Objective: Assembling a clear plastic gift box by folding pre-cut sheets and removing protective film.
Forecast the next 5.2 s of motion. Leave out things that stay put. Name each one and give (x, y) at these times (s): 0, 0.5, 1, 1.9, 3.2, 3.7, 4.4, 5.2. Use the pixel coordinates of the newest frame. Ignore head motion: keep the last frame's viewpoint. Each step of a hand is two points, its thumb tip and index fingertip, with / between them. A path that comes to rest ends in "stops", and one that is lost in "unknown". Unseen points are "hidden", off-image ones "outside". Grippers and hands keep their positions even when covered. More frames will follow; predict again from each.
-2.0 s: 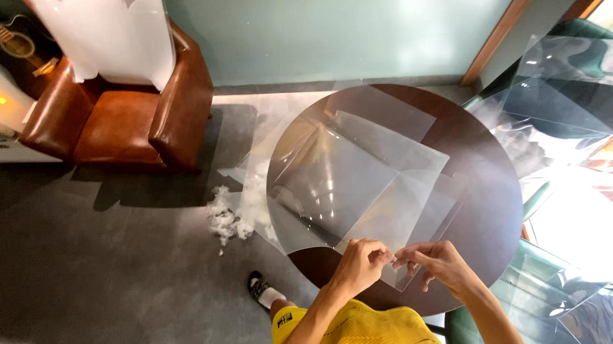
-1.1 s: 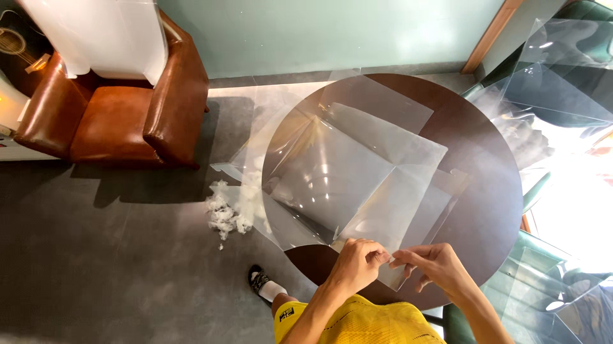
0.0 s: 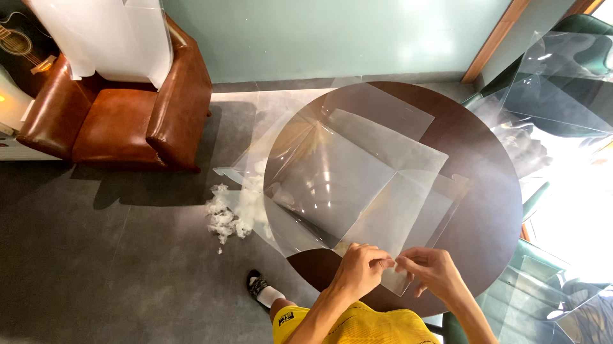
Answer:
clear pre-cut plastic box sheet: (337, 185) (338, 187) (339, 186) (342, 181) (336, 181) (338, 178) (341, 176) (336, 157)
thin translucent protective film: hidden hidden hidden (384, 250) (375, 250) (376, 254) (387, 204) (413, 87)
left hand: (392, 261)/(391, 267) (385, 261)/(378, 248) (383, 260)/(377, 262) (360, 275)/(356, 282) (381, 271)/(384, 273) (380, 277)/(383, 279) (399, 261)/(391, 261) (396, 50)/(391, 61)
right hand: (397, 258)/(394, 268) (388, 256)/(403, 270) (389, 252)/(393, 273) (398, 218)/(402, 238) (420, 275)/(417, 265) (386, 276)/(381, 261) (387, 266)/(388, 269) (414, 106)/(408, 111)

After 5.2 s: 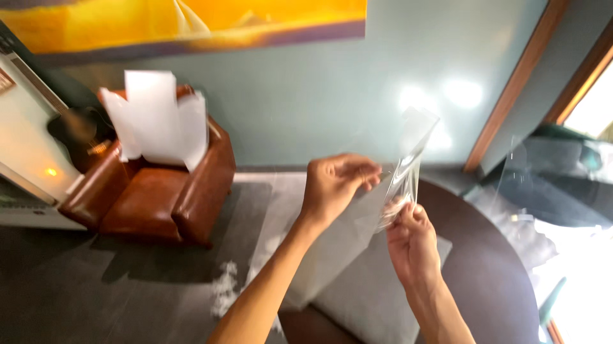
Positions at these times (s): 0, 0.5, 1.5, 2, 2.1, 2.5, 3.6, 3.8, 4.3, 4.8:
clear pre-cut plastic box sheet: (340, 244) (327, 205) (377, 145) (401, 137) (403, 139) (393, 151) (367, 136) (355, 135) (358, 145) (336, 159)
thin translucent protective film: (400, 191) (405, 171) (416, 125) (434, 118) (440, 126) (424, 138) (383, 104) (379, 110) (376, 128) (370, 174)
left hand: (381, 168)/(379, 174) (459, 116)/(421, 88) (322, 5)/(322, 9) (321, 6)/(328, 9) (314, 3)/(315, 10) (300, 36)/(310, 38) (338, 12)/(346, 14) (330, 23)/(338, 27) (311, 33)/(322, 33) (369, 65)/(365, 71)
right hand: (405, 203)/(401, 207) (446, 110)/(427, 116) (473, 139)/(448, 144) (522, 160)/(489, 150) (541, 157)/(489, 155) (492, 187)/(507, 171) (479, 18)/(476, 23) (495, 29)/(480, 39) (457, 49)/(453, 53) (435, 110)/(436, 107)

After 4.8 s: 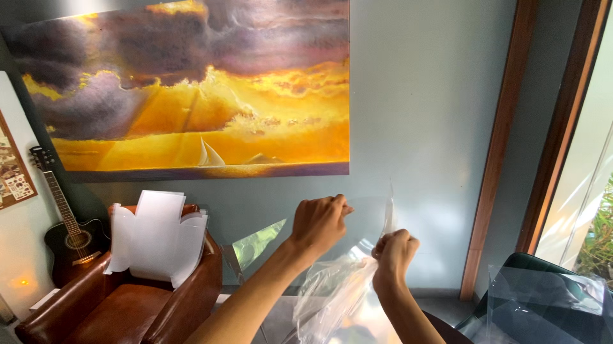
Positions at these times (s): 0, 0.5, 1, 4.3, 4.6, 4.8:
clear pre-cut plastic box sheet: (321, 277) (322, 274) (321, 263) (337, 275) (344, 287) (341, 293)
thin translucent protective film: (350, 291) (375, 294) (416, 254) (530, 286) (516, 285) (495, 285)
left hand: (343, 207)/(341, 210) (307, 183)/(310, 191) (310, 150)/(301, 158) (234, 207)/(236, 215) (247, 246)/(249, 264) (240, 290)/(246, 300)
right hand: (395, 240)/(396, 238) (438, 232)/(419, 247) (441, 269)/(435, 274) outside (563, 272)/(565, 266) (550, 202)/(538, 215)

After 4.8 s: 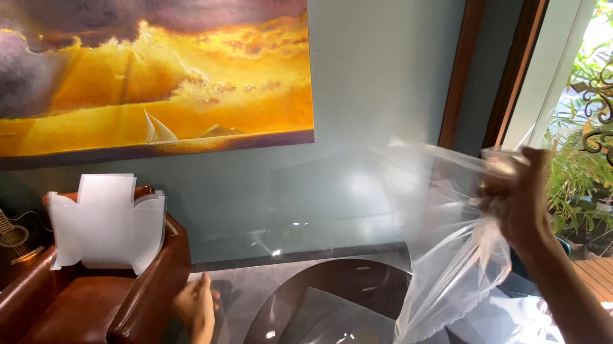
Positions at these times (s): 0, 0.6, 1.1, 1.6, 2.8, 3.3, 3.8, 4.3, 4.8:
clear pre-cut plastic box sheet: (311, 263) (336, 259) (403, 245) (414, 282) (357, 249) (358, 244) (368, 250) (340, 235) (321, 230)
thin translucent protective film: (455, 244) (414, 185) (384, 158) (395, 176) (484, 160) (448, 169) (396, 211) (455, 189) (493, 192)
left hand: (206, 273)/(214, 282) (104, 249)/(116, 264) (297, 204)/(254, 187) (371, 281)/(354, 263) (304, 234)/(309, 235) (315, 211)/(307, 233) (329, 206)/(328, 192) (283, 203)/(289, 200) (249, 192)/(253, 195)
right hand: (507, 161)/(495, 174) (400, 124)/(393, 140) (392, 119)/(393, 136) (404, 124)/(408, 133) (524, 114)/(516, 109) (422, 133)/(421, 130) (352, 171)/(365, 158) (437, 136)/(439, 134) (537, 127)/(530, 124)

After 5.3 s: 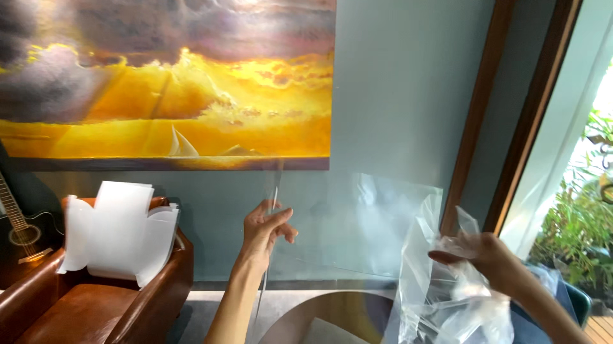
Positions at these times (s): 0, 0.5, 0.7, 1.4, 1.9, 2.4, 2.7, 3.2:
clear pre-cut plastic box sheet: (340, 268) (350, 276) (360, 294) (335, 274) (337, 255) (321, 249) (318, 260) (308, 254)
thin translucent protective film: (460, 291) (455, 273) (423, 272) (418, 262) (461, 257) (493, 289) (481, 316) (478, 334)
left hand: (291, 212)/(282, 207) (289, 200)/(271, 185) (299, 195)/(269, 173) (397, 179)/(387, 181) (365, 166)/(353, 169) (305, 146)/(296, 147) (307, 148)/(298, 146) (271, 126)/(262, 124)
right hand: (450, 257)/(432, 248) (462, 228)/(448, 234) (457, 227)/(440, 233) (433, 222)/(430, 221) (473, 241)/(456, 238) (544, 255)/(544, 261) (496, 298)/(518, 254) (523, 325)/(532, 332)

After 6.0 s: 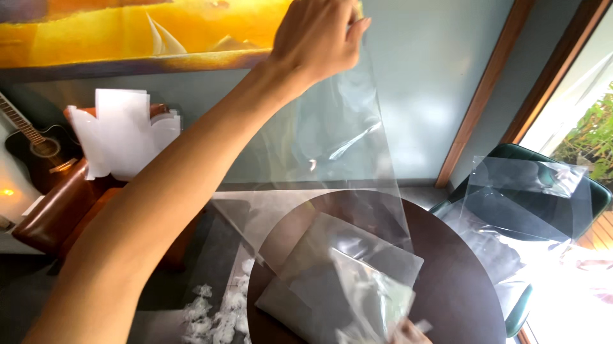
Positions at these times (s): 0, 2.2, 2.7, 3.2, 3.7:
clear pre-cut plastic box sheet: (321, 172) hidden hidden (337, 303) (332, 280)
thin translucent protective film: (374, 301) hidden hidden hidden outside

